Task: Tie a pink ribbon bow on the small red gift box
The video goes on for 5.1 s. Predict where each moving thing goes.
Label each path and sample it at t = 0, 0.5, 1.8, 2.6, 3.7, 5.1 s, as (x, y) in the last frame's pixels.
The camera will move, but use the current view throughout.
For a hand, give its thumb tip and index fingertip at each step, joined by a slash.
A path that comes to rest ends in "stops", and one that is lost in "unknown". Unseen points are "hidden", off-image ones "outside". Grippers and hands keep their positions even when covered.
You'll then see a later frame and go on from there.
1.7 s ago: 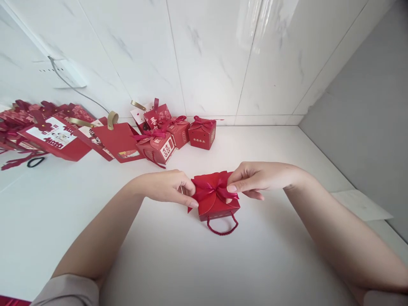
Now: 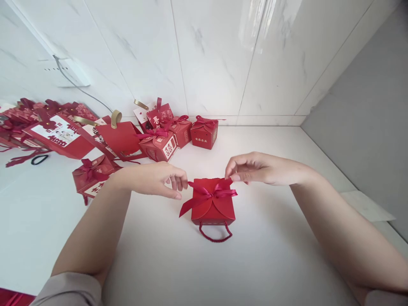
small red gift box with cord handle: (213, 202) (213, 209) (209, 198) (204, 193) (216, 195) (218, 196)
pink satin ribbon: (211, 195) (217, 196) (210, 187) (208, 187) (214, 182) (212, 188)
left hand: (182, 196)/(186, 191) (216, 200)/(213, 197) unknown
right hand: (234, 179)/(228, 182) (231, 189)/(231, 188) (267, 175)/(279, 181) (227, 188)/(237, 194) (238, 180)/(245, 185) (223, 183)/(238, 191)

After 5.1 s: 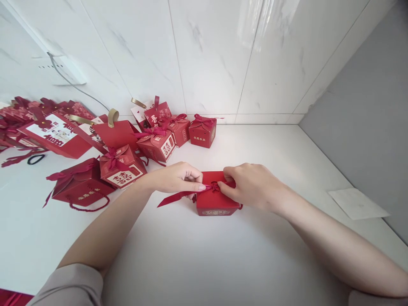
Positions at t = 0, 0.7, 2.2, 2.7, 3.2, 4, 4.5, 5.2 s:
small red gift box with cord handle: (215, 195) (212, 193) (209, 205) (211, 196) stops
pink satin ribbon: (210, 187) (212, 183) (213, 193) (214, 175) (209, 182) (213, 185) stops
left hand: (208, 189)/(193, 194) (199, 185)/(187, 187) (204, 194)/(206, 198) (211, 181)/(209, 183) (212, 190)/(211, 186) (215, 187)/(210, 185) (214, 186)/(205, 181) (212, 180)/(202, 184)
right hand: (221, 182)/(236, 190) (232, 186)/(246, 189) (234, 191)/(239, 196) (223, 175)/(217, 179) (216, 187)/(204, 185) (215, 181)/(218, 185) (216, 179)/(219, 186) (217, 180)/(218, 183)

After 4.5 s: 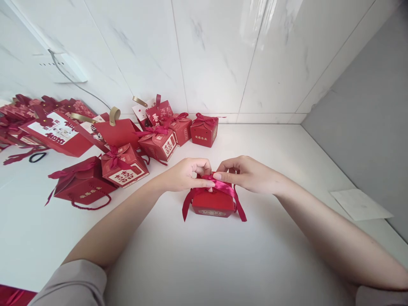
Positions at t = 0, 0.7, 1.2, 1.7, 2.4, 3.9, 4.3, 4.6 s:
pink satin ribbon: (217, 184) (215, 183) (211, 184) (208, 184) (214, 186) stops
left hand: (216, 185)/(207, 180) (214, 179)/(204, 184) (212, 176)/(206, 183) (211, 192)/(206, 180) (208, 189)/(217, 182) (205, 186)/(209, 190) (207, 187)/(209, 192) (208, 188)/(210, 196)
right hand: (218, 178)/(221, 186) (219, 179)/(221, 182) (218, 182)/(216, 186) (221, 185)/(212, 192) (222, 188)/(222, 183) (222, 185)/(219, 187) (222, 176)/(217, 182) (221, 181)/(213, 184)

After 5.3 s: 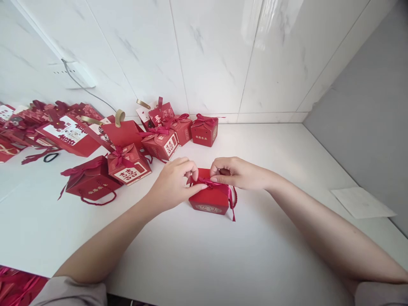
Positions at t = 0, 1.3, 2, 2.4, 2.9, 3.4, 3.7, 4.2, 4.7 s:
left hand: (204, 185)/(195, 180) (201, 186)/(194, 188) (198, 181)/(196, 177) (208, 196)/(202, 184) (208, 200)/(199, 183) (208, 198)/(195, 191) (205, 183)/(194, 192) (202, 177)/(190, 188) (196, 177)/(186, 186)
right hand: (214, 180)/(216, 183) (226, 176)/(231, 180) (225, 171)/(231, 175) (223, 183)/(226, 181) (220, 186)/(232, 186) (220, 186)/(229, 191) (219, 179)/(227, 188) (221, 178)/(227, 187) (229, 184)/(228, 186)

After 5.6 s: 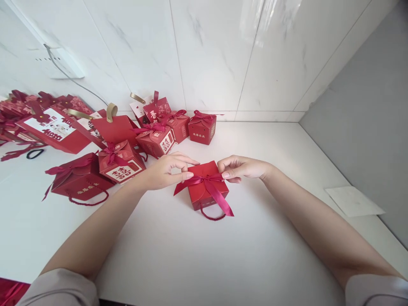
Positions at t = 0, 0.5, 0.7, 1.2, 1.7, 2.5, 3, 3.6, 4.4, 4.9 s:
small red gift box with cord handle: (207, 185) (205, 186) (203, 187) (201, 190) (204, 190) (204, 192) (205, 193) (194, 199) stops
pink satin ribbon: (206, 179) (203, 179) (201, 181) (201, 185) (204, 186) (203, 187) (201, 187) (191, 193) stops
left hand: (194, 175)/(183, 182) (186, 174)/(181, 183) (183, 184)/(175, 200) (181, 193)/(173, 206) (187, 208)/(183, 219) (186, 198)/(187, 195) (191, 185)/(192, 196) (177, 182)/(170, 197) (180, 185)/(174, 203) (180, 180)/(192, 178)
right hand: (223, 178)/(229, 179) (221, 184)/(219, 188) (218, 183)/(219, 189) (213, 176)/(222, 183) (215, 174)/(225, 181) (211, 167)/(220, 170) (223, 218)/(239, 222) (222, 199)/(235, 204) (219, 198)/(209, 201) (219, 206)/(217, 216)

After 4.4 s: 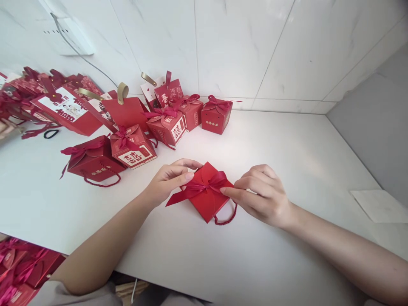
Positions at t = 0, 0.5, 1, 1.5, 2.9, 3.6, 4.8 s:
left hand: (193, 173)/(185, 190) (193, 167)/(204, 166) (192, 166)/(206, 166) (194, 171)/(198, 186) (198, 178)/(187, 192) (200, 176)/(193, 194) (196, 179)/(189, 194)
right hand: (234, 189)/(224, 192) (235, 197)/(232, 207) (237, 190)/(232, 195) (248, 196)/(239, 196) (236, 194)/(241, 193) (229, 185)/(229, 196) (229, 182)/(234, 194)

